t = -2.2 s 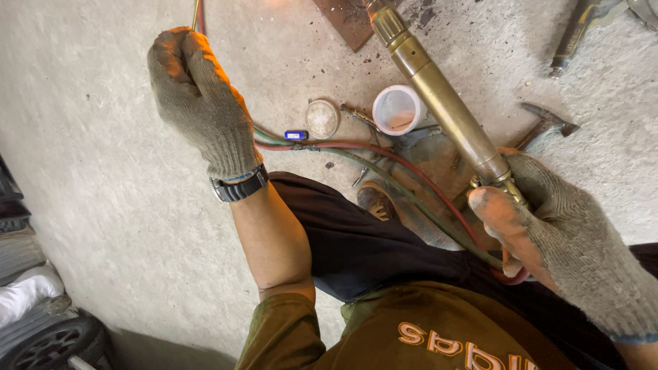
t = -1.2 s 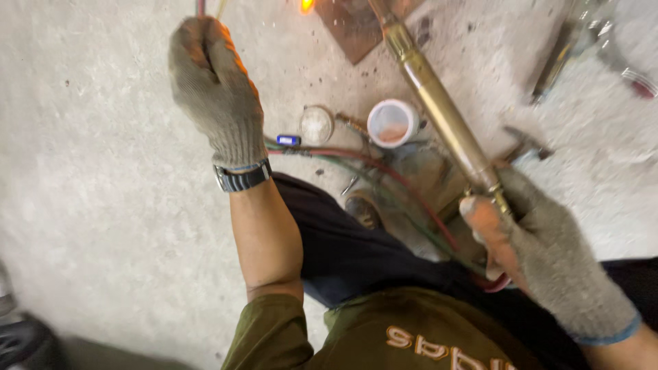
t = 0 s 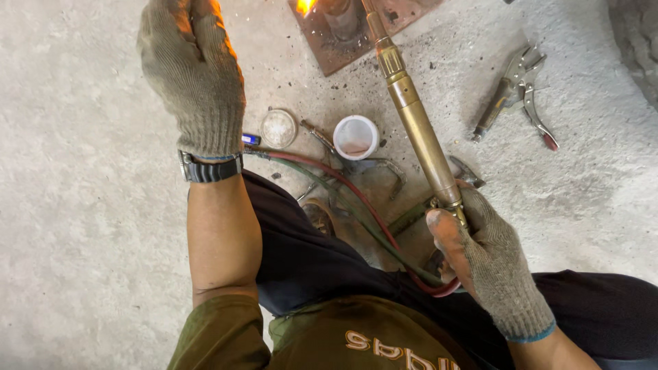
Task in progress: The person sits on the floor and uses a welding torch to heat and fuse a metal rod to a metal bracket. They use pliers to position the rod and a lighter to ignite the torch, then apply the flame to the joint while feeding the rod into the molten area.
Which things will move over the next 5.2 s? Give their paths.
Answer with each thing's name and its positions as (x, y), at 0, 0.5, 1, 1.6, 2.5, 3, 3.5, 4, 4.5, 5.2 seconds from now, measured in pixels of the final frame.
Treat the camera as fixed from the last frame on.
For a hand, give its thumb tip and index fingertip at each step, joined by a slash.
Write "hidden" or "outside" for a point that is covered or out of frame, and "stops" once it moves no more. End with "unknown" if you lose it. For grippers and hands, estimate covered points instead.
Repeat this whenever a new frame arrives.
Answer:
brass welding torch: (418, 128) (415, 132) (416, 129) (418, 122) (417, 124) (417, 123) (417, 125) (425, 118) (440, 127) (422, 125)
left hand: outside/(198, 4) outside/(199, 23) (196, 2)/(195, 12) outside/(198, 15) outside/(195, 4) outside/(193, 6) outside/(200, 8) outside (175, 2)/outside outside/(207, 19)
right hand: (431, 215)/(440, 188) (426, 217)/(440, 191) (427, 216)/(438, 192) (434, 214)/(433, 190) (435, 213)/(434, 192) (435, 214)/(436, 193) (435, 213)/(435, 191) (442, 214)/(441, 187) (454, 226)/(454, 198) (437, 216)/(436, 195)

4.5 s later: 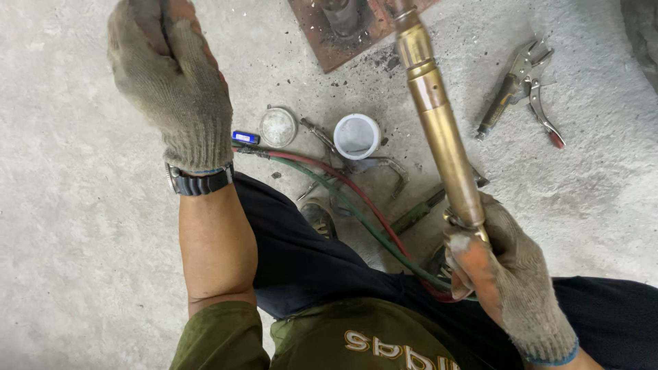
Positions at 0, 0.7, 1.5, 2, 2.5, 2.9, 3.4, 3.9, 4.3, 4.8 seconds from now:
brass welding torch: (441, 132) (423, 131) (423, 130) (421, 129) (419, 129) (419, 129) (419, 128) (419, 126) stops
left hand: (163, 8)/(163, 1) (190, 3)/(198, 24) outside/(189, 20) outside/(191, 22) outside/(189, 7) outside/(193, 21) outside/(198, 16) outside/(198, 13) outside/(201, 12) outside/(196, 14)
right hand: (457, 234)/(456, 203) (440, 226)/(437, 201) (439, 225)/(438, 199) (437, 225)/(435, 203) (437, 225)/(437, 200) (435, 222)/(435, 201) (433, 221)/(435, 198) (434, 222)/(435, 197) (435, 222)/(435, 201) (434, 218)/(435, 195)

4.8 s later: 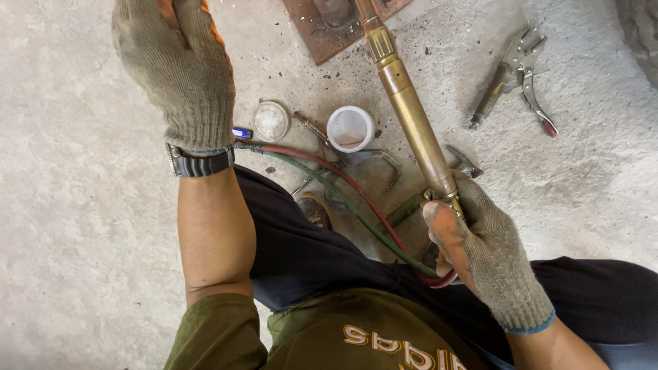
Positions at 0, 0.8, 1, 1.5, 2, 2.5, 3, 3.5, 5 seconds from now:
brass welding torch: (412, 113) (507, 129) (500, 121) (452, 132) (444, 119) (421, 123) (418, 119) (412, 122) (413, 122)
thin brass filler rod: hidden (165, 5) (279, 68) (344, 137) (307, 80) (162, 33) hidden hidden hidden
left hand: outside/(184, 4) (156, 42)/(165, 40) (245, 94)/(247, 91) (326, 141)/(320, 137) (270, 119)/(272, 115) (154, 64)/(167, 78) (186, 40)/(196, 67) (206, 37)/(214, 59) (204, 42)/(211, 57)
right hand: (427, 207)/(429, 185) (486, 276)/(492, 218) (486, 264)/(485, 210) (467, 256)/(463, 215) (456, 238)/(456, 203) (437, 233)/(447, 194) (426, 221)/(442, 190) (418, 218)/(436, 188) (420, 220)/(437, 190)

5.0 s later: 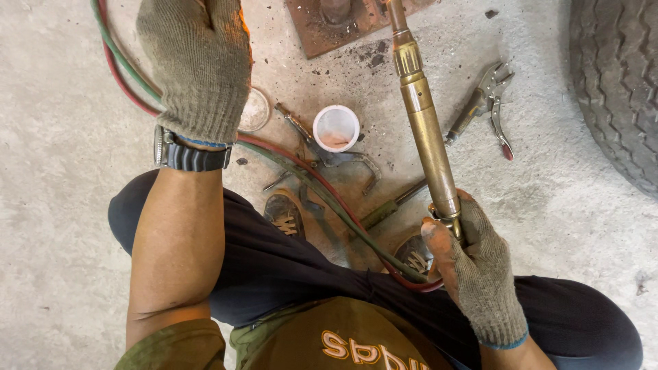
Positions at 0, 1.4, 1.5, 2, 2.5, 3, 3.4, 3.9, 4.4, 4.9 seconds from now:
left hand: outside/(218, 9) outside/(216, 20) outside/(206, 14) outside outside/(221, 16) outside/(224, 16) outside/(218, 14) outside/(207, 9) outside/(222, 15) outside/(217, 6)

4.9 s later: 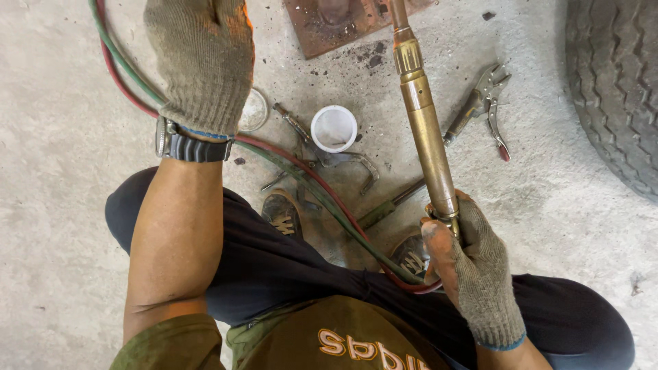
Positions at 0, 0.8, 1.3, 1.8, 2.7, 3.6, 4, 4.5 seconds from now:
brass welding torch: (426, 125) (427, 127) (425, 126) (436, 123) (426, 133) (465, 138) (429, 138) (421, 135)
left hand: outside/(218, 10) outside outside/(230, 1) outside outside outside outside outside
right hand: (430, 224)/(433, 198) (430, 224)/(433, 198) (429, 223)/(432, 197) (434, 236)/(446, 196) (428, 233)/(434, 208) (452, 263)/(466, 212) (428, 245)/(438, 212) (422, 238)/(430, 209)

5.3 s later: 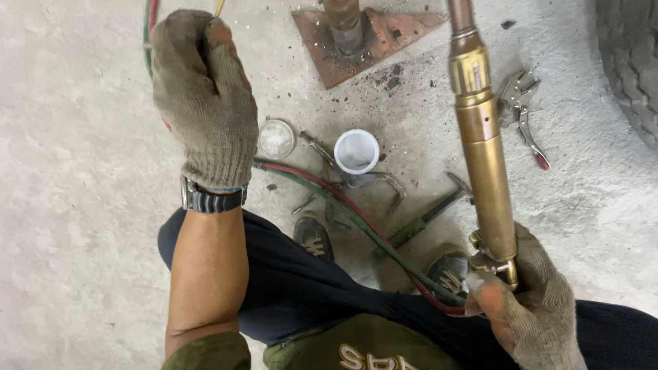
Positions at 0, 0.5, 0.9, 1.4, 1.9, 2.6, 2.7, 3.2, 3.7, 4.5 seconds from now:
brass welding torch: (483, 149) (434, 152) (429, 150) (432, 151) (466, 150) (441, 150) (440, 150) (440, 151) (439, 150) (433, 150)
thin brass filler rod: (219, 7) hidden hidden hidden hidden hidden hidden hidden hidden (247, 31)
left hand: (210, 28)/(213, 32) (240, 44)/(239, 49) (243, 46)/(231, 37) (224, 38)/(222, 34) (212, 62)/(205, 49) (243, 57)/(239, 53) (245, 57)/(241, 54) (251, 62)/(238, 52) (246, 52)/(240, 47) (235, 52)/(234, 48)
right hand: (474, 275)/(489, 226) (439, 252)/(452, 221) (436, 250)/(447, 224) (442, 255)/(456, 222) (465, 269)/(480, 230) (446, 250)/(459, 219) (447, 251)/(459, 220) (452, 255)/(461, 219) (449, 256)/(459, 221) (444, 248)/(451, 220)

